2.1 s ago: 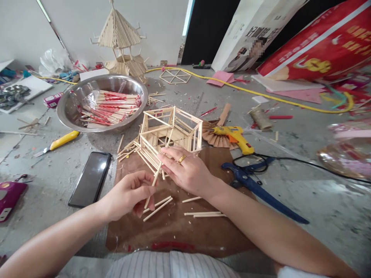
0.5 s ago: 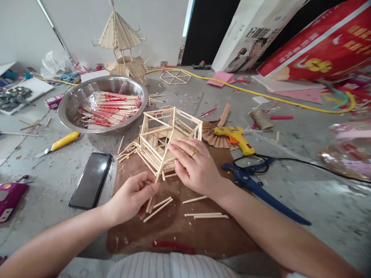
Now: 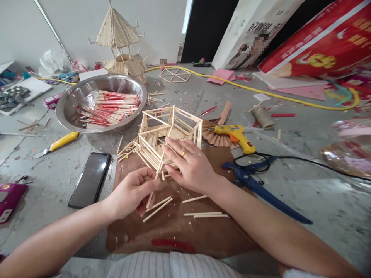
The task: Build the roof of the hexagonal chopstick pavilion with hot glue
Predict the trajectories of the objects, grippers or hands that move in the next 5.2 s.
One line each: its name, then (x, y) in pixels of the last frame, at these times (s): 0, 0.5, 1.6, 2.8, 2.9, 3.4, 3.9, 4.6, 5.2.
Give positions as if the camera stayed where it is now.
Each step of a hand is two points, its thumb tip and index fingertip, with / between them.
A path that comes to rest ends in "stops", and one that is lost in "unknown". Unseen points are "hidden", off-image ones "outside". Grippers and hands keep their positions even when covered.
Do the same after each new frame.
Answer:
left hand: (162, 179)/(157, 185) (161, 178)/(159, 182) (163, 167)/(166, 171) (165, 165)/(165, 174) (165, 165)/(166, 173) (165, 166)/(170, 171) stops

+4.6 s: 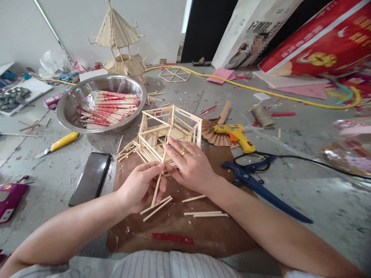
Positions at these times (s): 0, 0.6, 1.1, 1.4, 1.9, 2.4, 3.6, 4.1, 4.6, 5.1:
wooden chopstick: (163, 162) (163, 162) (164, 164) (172, 168) (182, 170) (179, 157) (182, 168) (194, 182) (194, 181) (195, 175)
blue pipe cutter: (256, 185) (256, 185) (256, 185) (256, 185) (254, 185) hidden (216, 187) (201, 191) (199, 193) (201, 194)
left hand: (163, 164)/(170, 170) (164, 165)/(170, 170) (165, 170)/(170, 176) (169, 188)/(171, 190) (176, 180)/(176, 185) (173, 170)/(174, 174) (174, 185)/(172, 191) (182, 197)/(177, 203) (184, 198)/(177, 201) (188, 193)/(183, 196)
right hand: (166, 164)/(164, 145) (165, 164)/(163, 145) (173, 166)/(171, 144) (228, 171)/(226, 157) (256, 188)/(257, 179) unknown

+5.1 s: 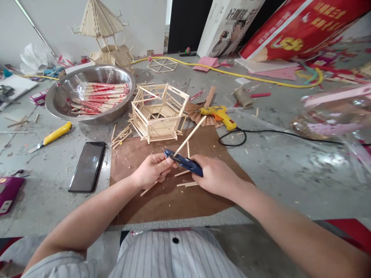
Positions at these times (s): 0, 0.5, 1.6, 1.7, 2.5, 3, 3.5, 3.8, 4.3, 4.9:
left hand: (176, 160)/(173, 167) (174, 160)/(174, 167) (172, 157)/(171, 165) (169, 158)/(169, 162) (170, 156)/(169, 162) (171, 155)/(172, 165) (173, 156)/(176, 166) (172, 156)/(174, 165) (173, 157)/(172, 164) (169, 159)/(169, 168)
right hand: (196, 172)/(191, 166) (192, 173)/(192, 174) (188, 172)/(189, 172) (187, 172)/(187, 171) (186, 171)/(187, 169) (188, 172)/(188, 168) (188, 172)/(186, 169) (187, 172)/(186, 171) (186, 173)/(186, 173) (181, 174)/(183, 175)

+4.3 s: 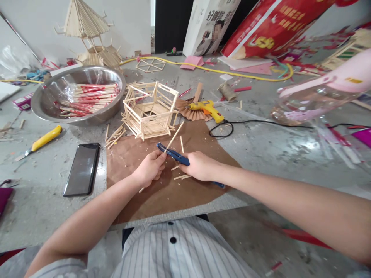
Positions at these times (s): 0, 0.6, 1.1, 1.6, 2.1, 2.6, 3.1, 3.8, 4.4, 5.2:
wooden chopstick: (173, 137) (173, 138) (173, 137) (186, 119) (186, 119) (186, 117) (191, 106) (152, 99) (152, 96) (149, 98)
blue pipe cutter: (180, 158) (180, 159) (178, 159) (180, 159) (202, 147) (209, 155) stops
short wooden chopstick piece: hidden hidden hidden hidden hidden (154, 155) (148, 160) stops
left hand: (168, 151)/(167, 159) (164, 155)/(164, 164) (161, 158)/(158, 161) (159, 157)/(155, 163) (154, 154)/(152, 156) (151, 150)/(153, 149) (134, 132)/(136, 129) (146, 138)/(150, 137) (147, 118)/(150, 116) (148, 119)/(152, 119)
right hand: (181, 166)/(181, 167) (176, 168)/(179, 169) (170, 164)/(179, 169) (172, 164)/(179, 170) (198, 156)/(204, 143) (192, 124)/(193, 124) (198, 123)/(201, 126) (164, 113)/(154, 110) (160, 117)/(149, 115) (158, 120)/(146, 116)

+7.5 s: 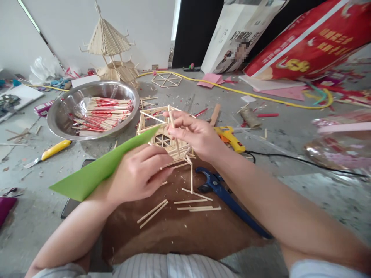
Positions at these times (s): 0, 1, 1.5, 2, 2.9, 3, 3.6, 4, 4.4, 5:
wooden chopstick: (174, 131) (156, 156) (166, 168) (168, 156) (168, 126) (168, 126) (167, 130) (166, 134) stops
green paper sheet: (99, 170) (51, 132) (7, 191) (16, 167) hidden hidden hidden hidden hidden hidden
left hand: (167, 169)/(173, 163) (90, 137)/(98, 126) (51, 161)/(40, 157) (64, 155)/(63, 156) (161, 147)/(169, 144) (162, 148)/(169, 145) (163, 151)/(168, 149) (163, 150)/(167, 147) (158, 147)/(167, 146) (163, 151)/(167, 147)
right hand: (169, 131)/(171, 137) (148, 151)/(146, 156) (159, 164)/(160, 170) (164, 152)/(164, 155) (163, 132)/(160, 131) (162, 133)/(160, 133) (162, 138)/(157, 137) (168, 137)/(159, 134) stops

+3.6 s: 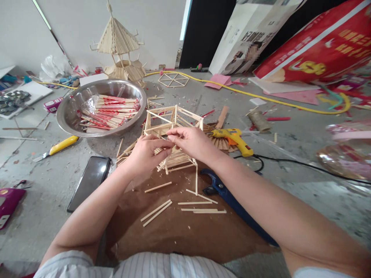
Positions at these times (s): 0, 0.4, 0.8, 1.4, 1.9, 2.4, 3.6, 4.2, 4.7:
wooden chopstick: (174, 130) (173, 133) (173, 133) (173, 134) (174, 135) (174, 135) hidden (195, 187) (192, 188)
blue pipe cutter: (232, 201) (232, 201) (232, 201) (232, 201) (232, 201) (232, 201) (232, 201) (226, 188) hidden
left hand: (170, 150)/(174, 149) (170, 149)/(174, 147) (165, 146)/(174, 145) (170, 150)/(174, 147) (170, 152)/(174, 148) (166, 149)/(174, 147) (225, 221)/(230, 216) (202, 192)/(200, 190) (203, 205)/(198, 177)
right hand: (169, 138)/(164, 136) (175, 137)/(165, 133) (178, 137)/(165, 132) (178, 138)/(165, 133) (178, 139)/(165, 134) (178, 138)/(166, 134) (214, 196)/(199, 173) (238, 206)/(240, 204) unknown

